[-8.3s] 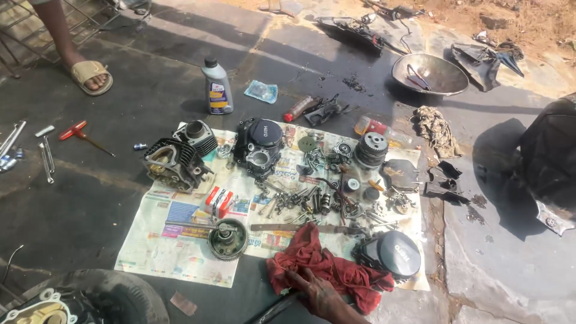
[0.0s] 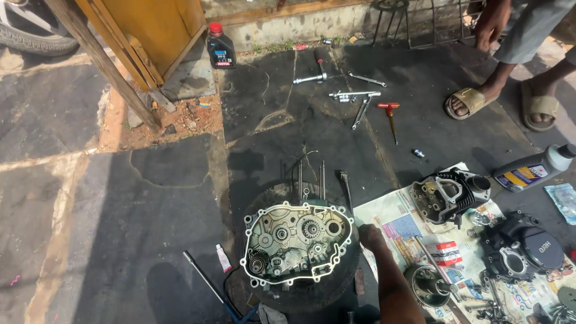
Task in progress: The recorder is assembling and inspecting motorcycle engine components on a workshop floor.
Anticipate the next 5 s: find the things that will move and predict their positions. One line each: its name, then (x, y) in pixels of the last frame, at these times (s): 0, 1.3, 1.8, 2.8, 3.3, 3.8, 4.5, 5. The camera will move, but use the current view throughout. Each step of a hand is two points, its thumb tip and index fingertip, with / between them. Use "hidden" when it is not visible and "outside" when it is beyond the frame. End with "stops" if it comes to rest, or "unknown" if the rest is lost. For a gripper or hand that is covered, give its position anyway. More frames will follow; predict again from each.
metal kick-start lever: (349, 202) (358, 212) outside outside outside outside outside outside
right hand: (357, 228)/(362, 227) (342, 213)/(350, 214) outside outside outside outside outside outside

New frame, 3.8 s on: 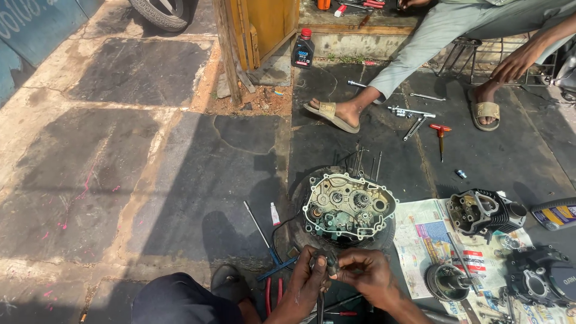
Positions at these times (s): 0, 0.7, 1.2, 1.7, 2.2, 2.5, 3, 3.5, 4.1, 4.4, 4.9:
metal kick-start lever: (320, 304) (326, 308) (327, 309) (325, 303) (329, 308) (331, 315) (332, 318) (333, 315) (323, 306) (315, 282) (334, 270)
small dark bolt: hidden hidden hidden hidden hidden hidden hidden (340, 277) (350, 280) stops
left hand: (320, 256)/(324, 263) (325, 257)/(329, 266) (327, 258)/(329, 267) (337, 269)/(330, 263) (332, 258)/(331, 261) (333, 258)/(332, 261) (335, 261)/(334, 265) (333, 257)/(333, 261) (292, 228)/(296, 232) (282, 220)/(287, 225) (280, 218)/(292, 225)
right hand: (336, 277)/(333, 265) (340, 281)/(333, 270) (340, 284)/(335, 276) (342, 284)/(338, 277) (352, 270)/(340, 268) (352, 274)/(348, 268) (354, 272)/(345, 275) (352, 274)/(350, 270) (338, 272)/(329, 280) (326, 285)/(313, 307) (347, 282)/(348, 265)

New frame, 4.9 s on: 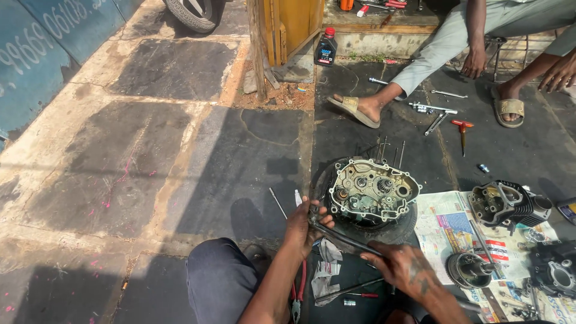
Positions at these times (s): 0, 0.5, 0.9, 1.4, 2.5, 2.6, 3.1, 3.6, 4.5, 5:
metal kick-start lever: (356, 244) (386, 165) (373, 165) (372, 164) (381, 178) (382, 179) (381, 179) (361, 159) (382, 178) (383, 181)
left hand: (305, 196)/(316, 204) (346, 192)/(352, 196) (343, 188)/(346, 194) (343, 187)/(347, 191) (348, 186)/(348, 188) (346, 190)/(346, 191) (345, 194)/(342, 193) (344, 194)/(339, 197) (324, 187)/(319, 186) (337, 198)/(329, 196)
right hand: (368, 255)/(369, 241) (409, 149)/(403, 140) (392, 144)/(384, 140) (388, 145)/(401, 135) (394, 167)/(396, 166) (395, 169)/(399, 167) (383, 170)/(397, 170) (355, 152)/(372, 143) (371, 175)/(382, 175) (366, 178)/(372, 176)

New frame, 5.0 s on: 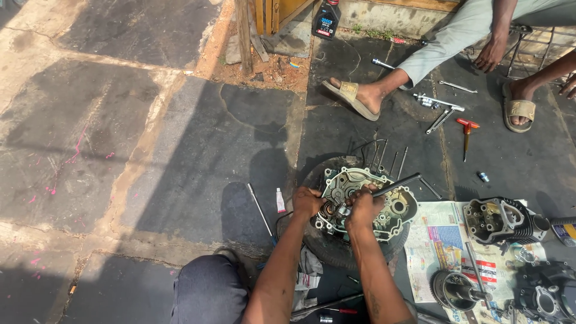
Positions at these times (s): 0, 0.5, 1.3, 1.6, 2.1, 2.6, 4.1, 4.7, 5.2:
metal kick-start lever: (382, 192) (375, 177) (379, 189) (352, 167) (366, 179) (370, 174) (384, 187) (384, 185) (377, 158)
right hand: (362, 186)/(370, 184) (346, 181)/(361, 179) (393, 191)/(383, 195) (342, 163)/(344, 172) (376, 164)/(366, 176) (365, 167)/(366, 180) (379, 181)/(366, 184) (379, 186)/(373, 173) (363, 162)/(346, 172)

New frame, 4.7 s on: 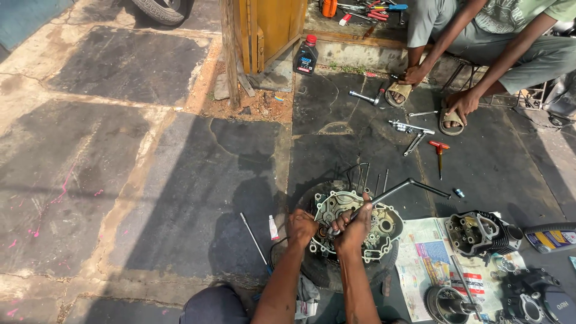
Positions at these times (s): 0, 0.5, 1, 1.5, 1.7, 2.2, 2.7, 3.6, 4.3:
metal kick-start lever: (373, 202) (365, 176) (429, 166) (404, 274) (363, 274) (303, 306) (326, 295) outside outside
small dark bolt: (352, 297) (352, 297) (352, 297) hidden hidden hidden (368, 286) hidden hidden
left hand: (312, 216)/(308, 215) (316, 217)/(309, 216) (315, 214)/(311, 213) (330, 251)/(332, 273) (315, 255)/(307, 266) (300, 244)/(282, 266) (288, 221)/(295, 231) (325, 255)/(337, 282) (343, 268)/(345, 290)
right hand: (369, 203)/(363, 191) (353, 181)/(338, 191) (413, 188)/(372, 198) (407, 277)/(375, 280) (355, 273)/(327, 260) (364, 310)/(364, 302) (371, 293)/(371, 290) (355, 299)/(351, 293) (382, 295)/outside

